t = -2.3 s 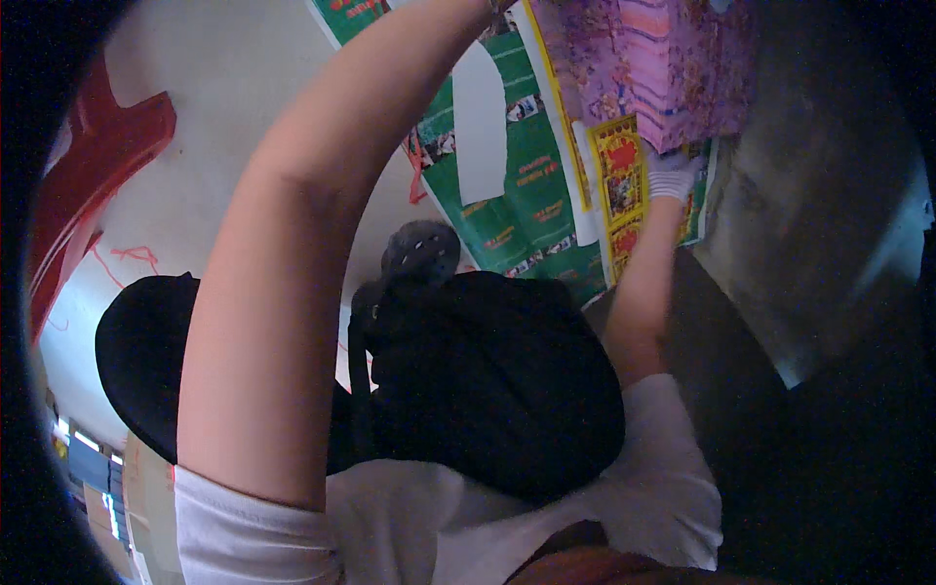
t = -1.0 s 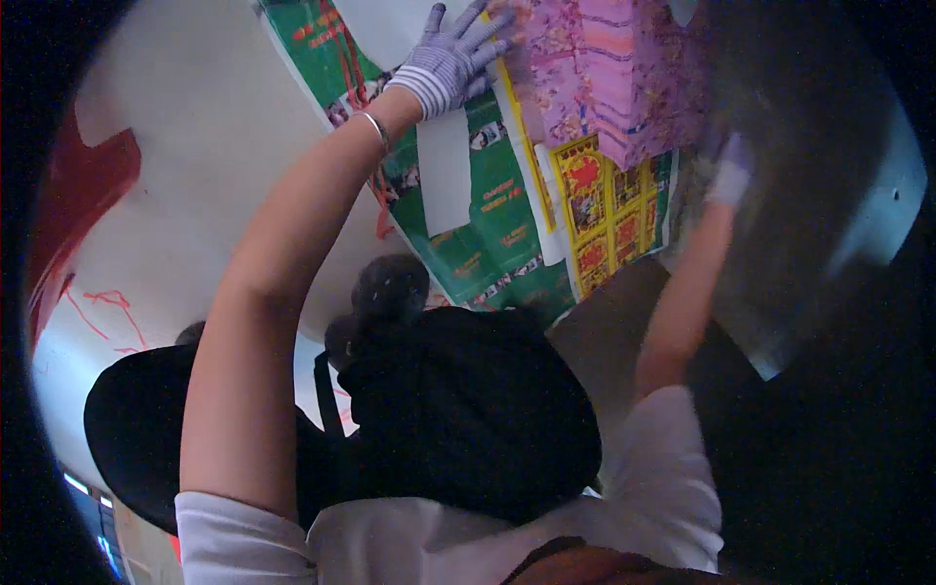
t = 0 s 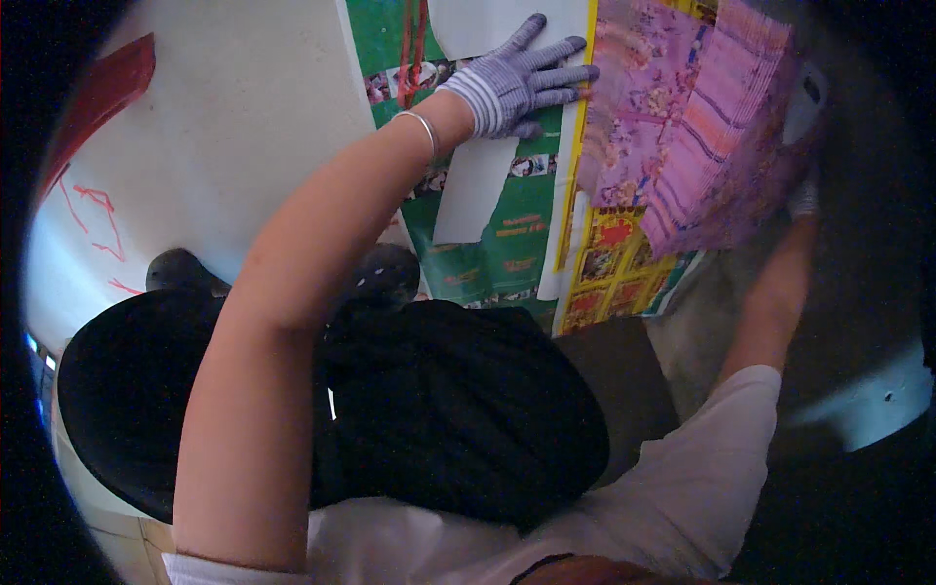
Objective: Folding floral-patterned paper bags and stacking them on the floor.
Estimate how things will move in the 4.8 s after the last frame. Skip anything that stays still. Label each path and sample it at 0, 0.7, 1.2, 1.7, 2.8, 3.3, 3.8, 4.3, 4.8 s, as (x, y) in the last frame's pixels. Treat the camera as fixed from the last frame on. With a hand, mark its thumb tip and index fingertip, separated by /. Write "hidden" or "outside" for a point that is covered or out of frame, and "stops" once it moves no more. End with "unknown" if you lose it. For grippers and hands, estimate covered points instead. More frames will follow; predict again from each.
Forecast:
stack of pink floral paper bags: (731, 139) (742, 147) (750, 153) (725, 164) (749, 172) (737, 164) (734, 177) (733, 174) (731, 186)
left hand: (537, 126)/(584, 91) (552, 127)/(599, 96) (549, 125)/(606, 93) (540, 102)/(600, 72) (594, 148)/(631, 145) (593, 145)/(629, 143) (593, 142)/(634, 143) stops

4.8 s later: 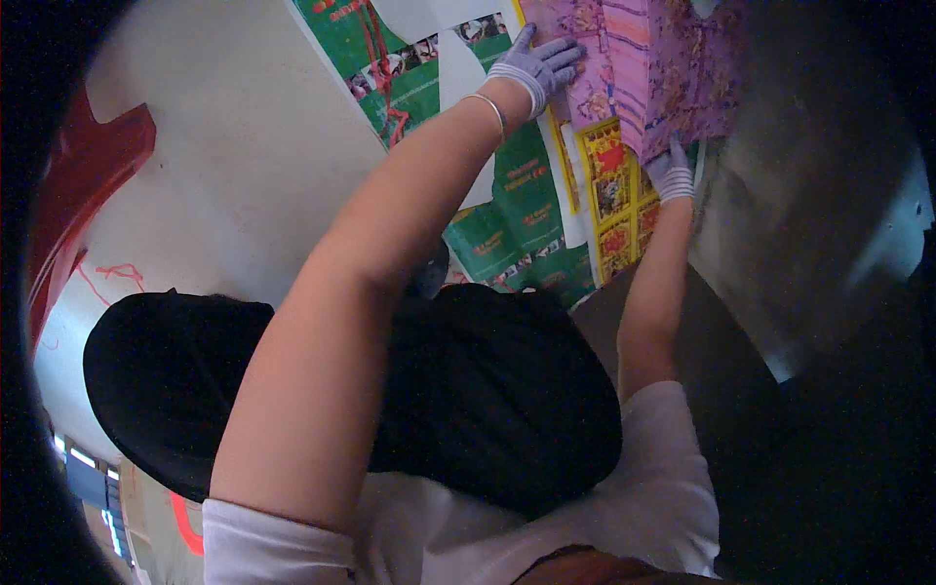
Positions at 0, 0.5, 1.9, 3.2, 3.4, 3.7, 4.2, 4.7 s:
stack of pink floral paper bags: (673, 61) (662, 46) (664, 27) (680, 42) (678, 48) (677, 42) (661, 25) (667, 32)
left hand: (541, 85)/(580, 68) (555, 82)/(586, 52) (405, 58)/(410, 11) (403, 90)/(404, 6) unknown
right hand: (671, 133)/(656, 126) (684, 127)/(666, 123) (636, 22)/(692, 15) (747, 23)/(756, 22) (736, 23)/(747, 21) (736, 20)/(753, 18) (635, 52)/(686, 3) (633, 77)/(683, 30)

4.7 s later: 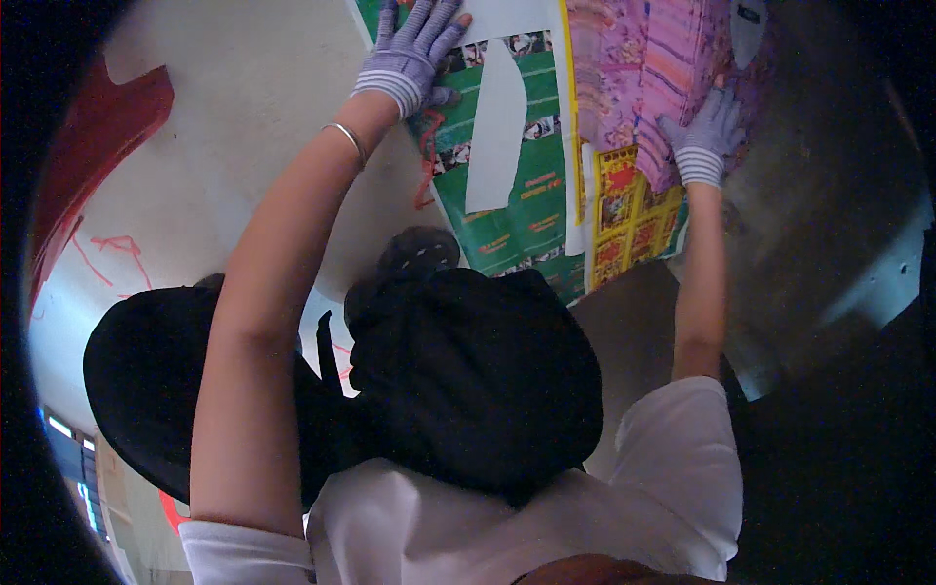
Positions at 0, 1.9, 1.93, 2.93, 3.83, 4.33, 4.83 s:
stack of pink floral paper bags: (699, 73) (685, 92) (670, 75) (697, 97) (689, 93) stops
left hand: (462, 73)/(463, 6) (435, 34)/outside (416, 39)/outside (561, 101)/(602, 87) (558, 93)/(592, 82) (554, 102)/(597, 83) (551, 104)/(591, 85)
right hand: (657, 108)/(715, 74) (680, 173)/(665, 158) (666, 148)/(647, 133) (689, 162)/(675, 141) (676, 153)/(664, 136) (674, 152)/(665, 134) (680, 150)/(669, 129)

